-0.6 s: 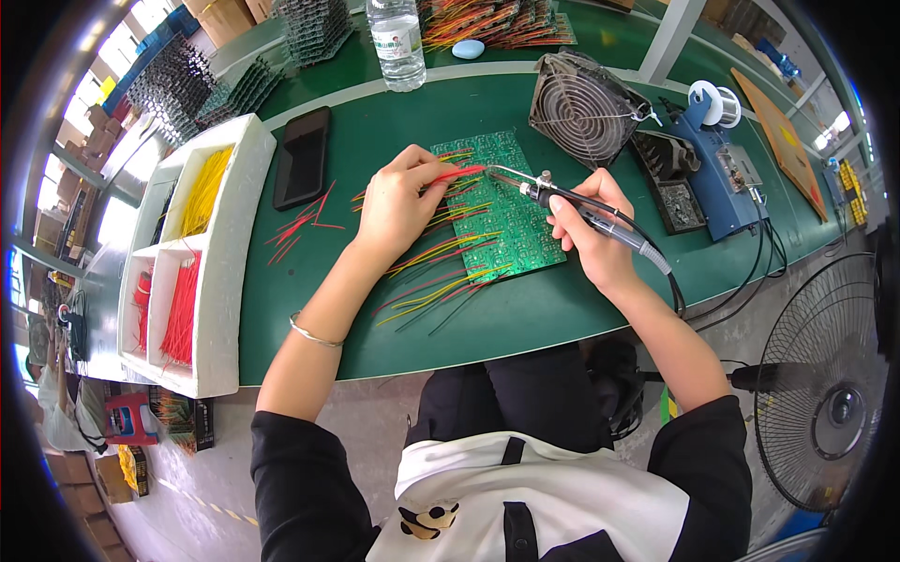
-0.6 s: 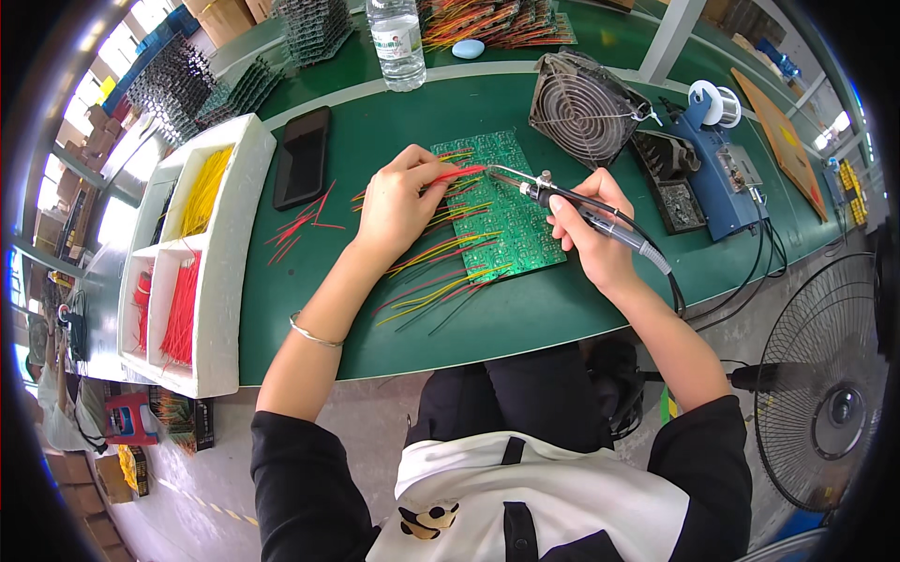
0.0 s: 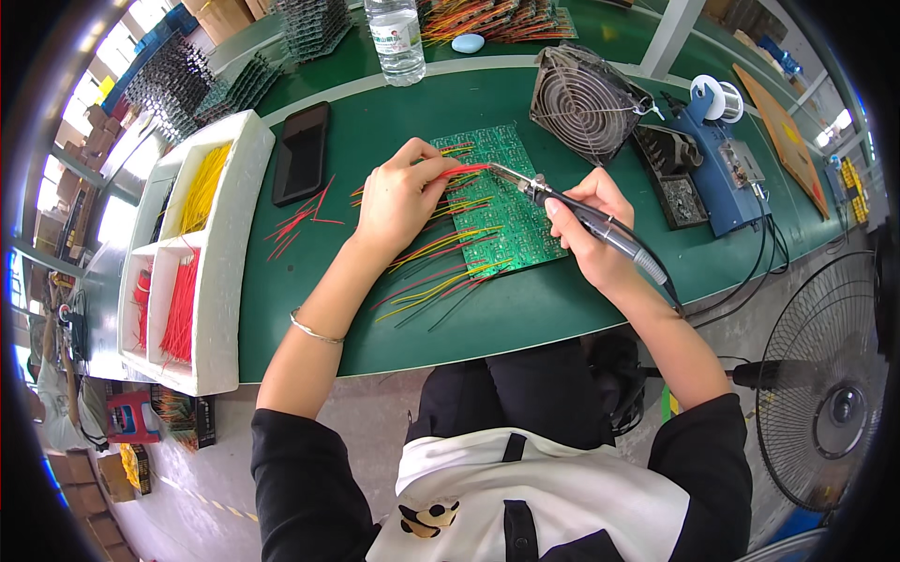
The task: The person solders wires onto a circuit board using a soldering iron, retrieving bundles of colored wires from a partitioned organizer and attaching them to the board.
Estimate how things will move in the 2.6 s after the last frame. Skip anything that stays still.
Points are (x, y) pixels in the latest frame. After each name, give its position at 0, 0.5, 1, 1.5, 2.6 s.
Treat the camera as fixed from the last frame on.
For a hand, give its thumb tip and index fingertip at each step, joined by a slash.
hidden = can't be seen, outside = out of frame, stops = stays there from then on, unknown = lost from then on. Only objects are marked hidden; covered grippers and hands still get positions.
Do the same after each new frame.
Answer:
soldering iron with solder feed tube: (579, 215) (583, 207) (612, 232) (598, 250) (593, 249)
small bunch of red wires: (453, 171) (453, 168) (429, 143) (438, 183) (438, 187)
left hand: (444, 177)/(453, 168) (446, 173)/(452, 166) (432, 159)/(418, 154) (453, 199)/(452, 192) (455, 196)/(455, 187)
right hand: (551, 203)/(570, 208) (559, 194)/(577, 199) (603, 218)/(616, 229) (582, 233)/(597, 245) (576, 232)/(590, 242)

